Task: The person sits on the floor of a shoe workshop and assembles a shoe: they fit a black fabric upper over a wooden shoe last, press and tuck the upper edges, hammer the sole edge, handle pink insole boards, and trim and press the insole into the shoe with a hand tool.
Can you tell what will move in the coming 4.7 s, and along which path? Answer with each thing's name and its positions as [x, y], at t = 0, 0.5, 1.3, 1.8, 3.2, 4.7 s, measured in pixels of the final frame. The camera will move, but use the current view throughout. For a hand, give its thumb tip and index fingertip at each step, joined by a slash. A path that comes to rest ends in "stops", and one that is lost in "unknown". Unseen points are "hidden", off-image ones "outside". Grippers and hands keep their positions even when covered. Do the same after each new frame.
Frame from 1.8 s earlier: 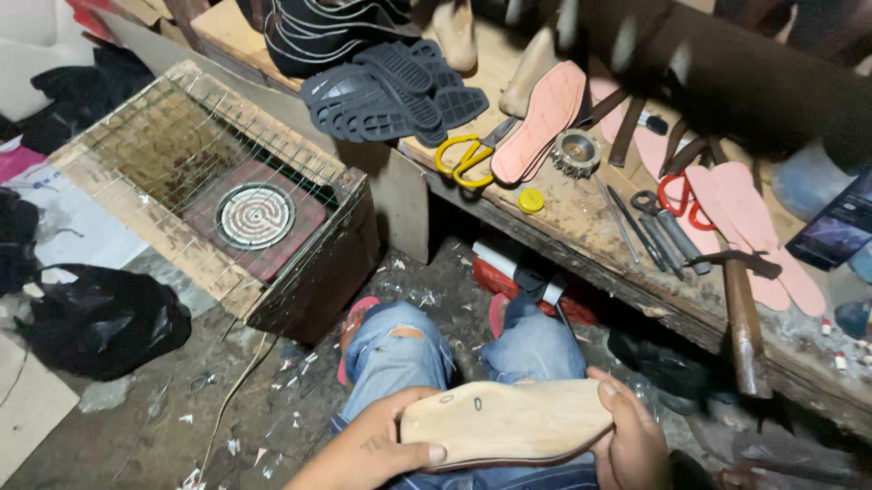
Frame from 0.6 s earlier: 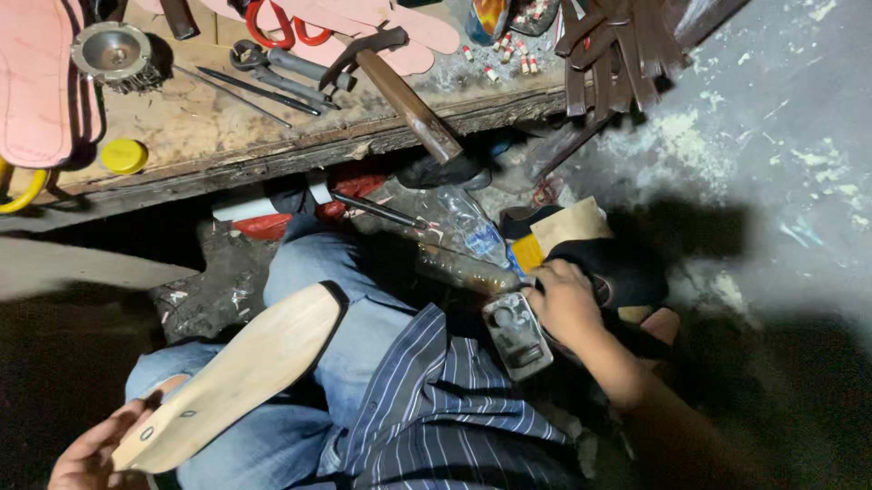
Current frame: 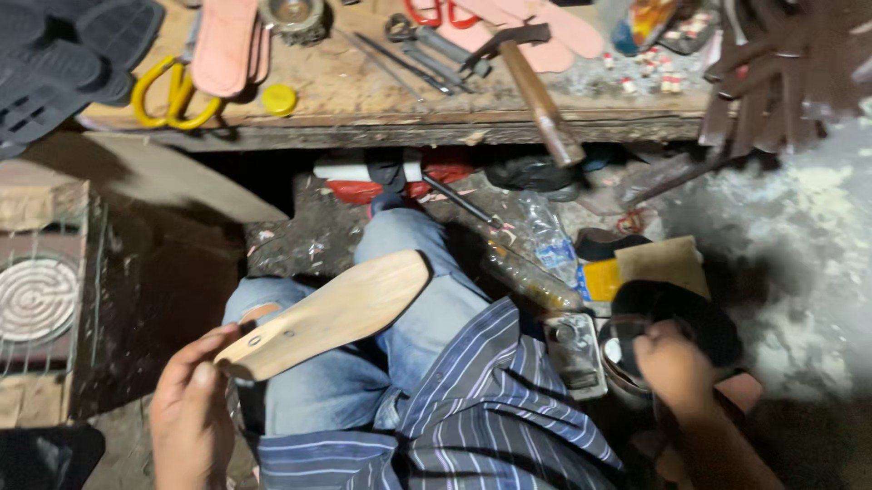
wooden shoe last with pink insole attached: [327, 316] [371, 282] stops
black shoe upper with brown trim: [674, 327] [676, 301] [435, 308] [412, 293] outside outside
left hand: [204, 368]/[214, 343] [234, 372]/[187, 347] [410, 363]/[375, 292] [338, 382]/[281, 303] outside [4, 369]/[24, 357]
right hand: [647, 333]/[656, 332] [750, 285]/[749, 294] [503, 356]/[516, 328] [530, 271]/[515, 269] unknown

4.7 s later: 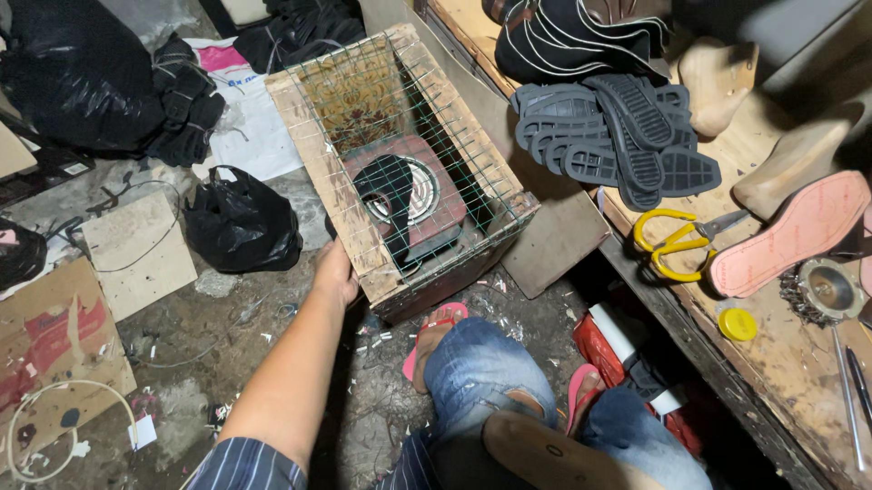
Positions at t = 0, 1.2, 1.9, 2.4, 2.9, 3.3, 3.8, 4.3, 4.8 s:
wooden shoe last with pink insole attached: [572, 460] [572, 460] [572, 460] [572, 460] [572, 460] [572, 460] outside outside outside
black shoe upper with brown trim: [386, 201] [404, 190] [397, 190] [234, 263] outside outside outside outside outside
left hand: [348, 226]/[358, 229] [365, 208]/[371, 210] [350, 207]/[362, 210] [206, 331]/[224, 313] outside [506, 488]/[486, 424] [502, 486]/[473, 427] outside outside

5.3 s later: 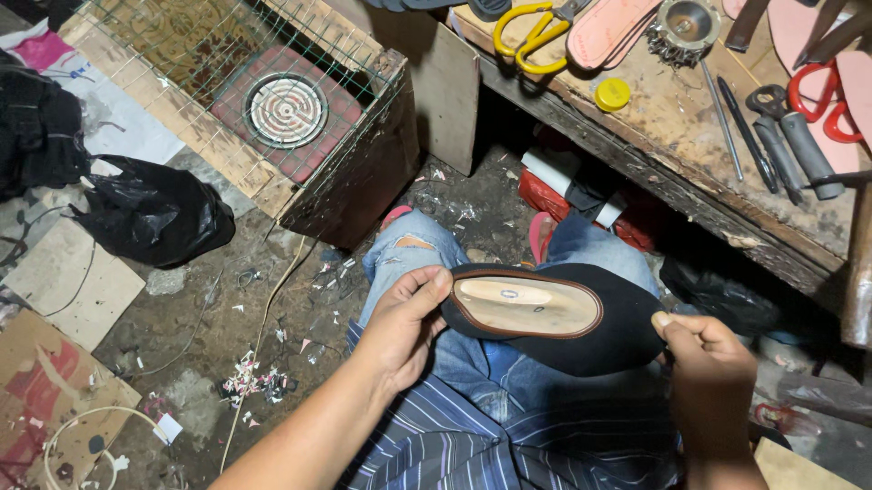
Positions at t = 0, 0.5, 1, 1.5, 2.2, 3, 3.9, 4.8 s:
wooden shoe last with pink insole attached: [531, 306] [529, 311] [561, 398] [540, 385] [453, 243] [440, 257] [451, 277] [440, 249]
black shoe upper with brown trim: [552, 316] [549, 319] [574, 356] [550, 357] [450, 240] [450, 260] [452, 272] [452, 259]
left hand: [440, 275]/[447, 273] [443, 285]/[446, 279] [543, 367]/[559, 320] [578, 271]/[569, 246] [391, 149]/[405, 160] [381, 196]/[404, 195] [393, 200]/[407, 202] [388, 197]/[402, 194]
right hand: [662, 321]/[661, 323] [668, 319]/[665, 318] [638, 238]/[637, 237] [576, 233]/[573, 220] [552, 319]/[522, 317] [533, 335]/[527, 333] [539, 320]/[521, 320] [524, 331]/[520, 329]

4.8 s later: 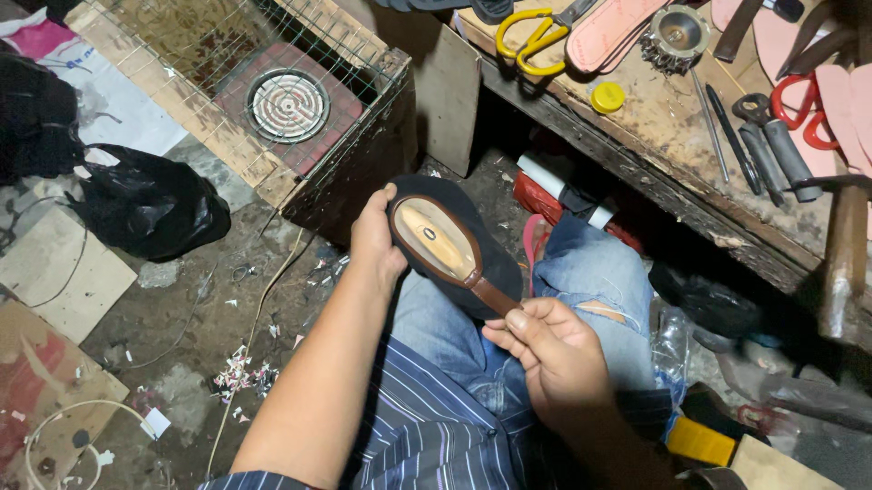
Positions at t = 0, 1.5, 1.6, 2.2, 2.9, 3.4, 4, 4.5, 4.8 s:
wooden shoe last with pink insole attached: [439, 242] [544, 287] [548, 288] [527, 312] [551, 331] [522, 271] [508, 256] [423, 206] [405, 197]
black shoe upper with brown trim: [452, 248] [550, 283] [554, 289] [533, 310] [557, 331] [522, 267] [508, 253] [426, 206] [407, 193]
left hand: [390, 188]/[404, 187] [550, 313]/[529, 244] [550, 313]/[531, 222] [553, 289]/[545, 263] [577, 314]/[606, 273] [527, 288]/[548, 230] [514, 271]/[516, 223] [404, 131]/[411, 127] [385, 127]/[388, 111]
right hand: [521, 316]/[517, 314] [580, 280]/[614, 227] [592, 289]/[625, 230] [607, 260]/[586, 245] [623, 264]/[612, 254] [560, 274]/[563, 241] [543, 262]/[560, 224] [478, 315]/[482, 303] [497, 312]/[498, 296]

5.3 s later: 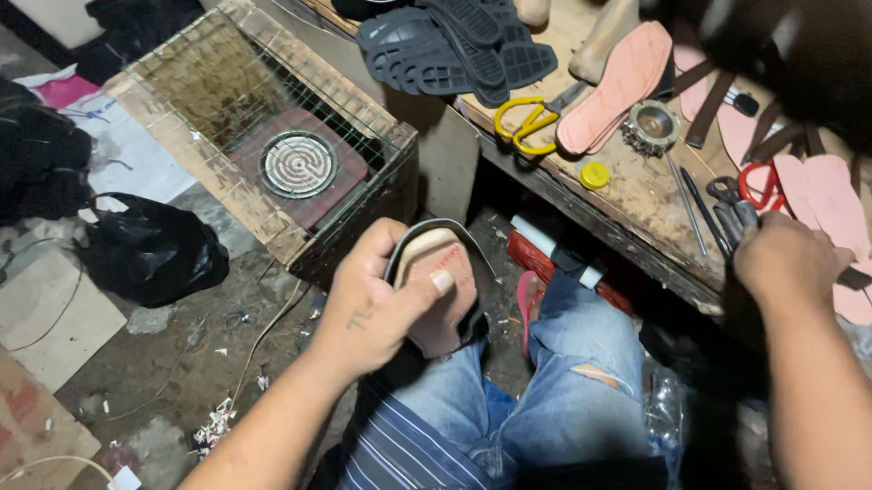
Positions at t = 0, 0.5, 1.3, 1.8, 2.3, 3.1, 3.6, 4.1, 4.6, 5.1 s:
wooden shoe last with pink insole attached: [439, 290] [454, 288] [469, 333] [480, 383] [476, 345] [435, 315] [419, 326] [415, 300] [443, 294] [514, 370]
black shoe upper with brown trim: [440, 286] [457, 284] [517, 371] [501, 415] [500, 340] [432, 292] [419, 309] [413, 289] [437, 278] [520, 377]
metal pincers with gray handles: [736, 215] [759, 194] [595, 443] outside [534, 375] [451, 326] [433, 359] [516, 435] [569, 483] [569, 483]
hammer with wooden handle: [847, 279] [847, 279] [847, 279] [847, 279] [847, 279] [847, 279] [847, 279] [847, 279] [846, 313] [770, 403]
left hand: [442, 279]/[433, 249] [460, 281]/[464, 236] [528, 388]/[550, 337] [558, 489]/[597, 437] [501, 368]/[507, 311] [416, 294]/[420, 262] [404, 301]/[406, 285] [377, 259]/[374, 226] [439, 292]/[414, 234] [568, 352]/[575, 347]
right hand: [752, 234]/[766, 235] [771, 216]/[777, 220] [591, 484]/[561, 414] outside [519, 388]/[544, 364] [467, 361]/[487, 338] [453, 386]/[464, 359] [591, 477]/[595, 428] [792, 345]/[819, 363] [687, 425]/[676, 427]

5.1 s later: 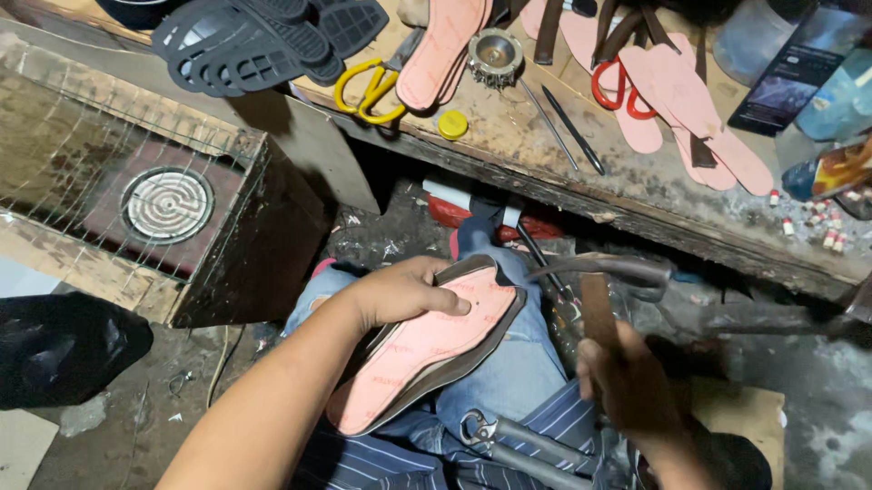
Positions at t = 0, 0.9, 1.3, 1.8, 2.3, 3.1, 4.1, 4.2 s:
wooden shoe last with pink insole attached: [422, 346] [402, 347] [372, 360] [393, 382] [393, 394] [394, 427] [397, 326] [393, 330]
black shoe upper with brown trim: [431, 350] [411, 349] [391, 359] [387, 348] [391, 356] [400, 388] [418, 335] [417, 349]
metal pincers with gray handles: [518, 446] [518, 446] [518, 446] [518, 446] [518, 446] [518, 446] [531, 358] [515, 364]
hammer with wooden handle: [599, 313] [681, 199] stops
left hand: [466, 310]/[477, 300] [430, 310]/[441, 291] [347, 308]/[375, 274] [356, 339]/[368, 312] [331, 342]/[352, 337] [339, 353]/[446, 358] [455, 346]/[447, 303] [454, 359]/[451, 319]
right hand: [595, 338]/[591, 342] [676, 244]/[706, 207] [557, 300]/[558, 265] [438, 418]/[444, 397] [442, 322]/[437, 315] [444, 350]/[429, 345] [523, 397]/[518, 367] [515, 394]/[510, 350]

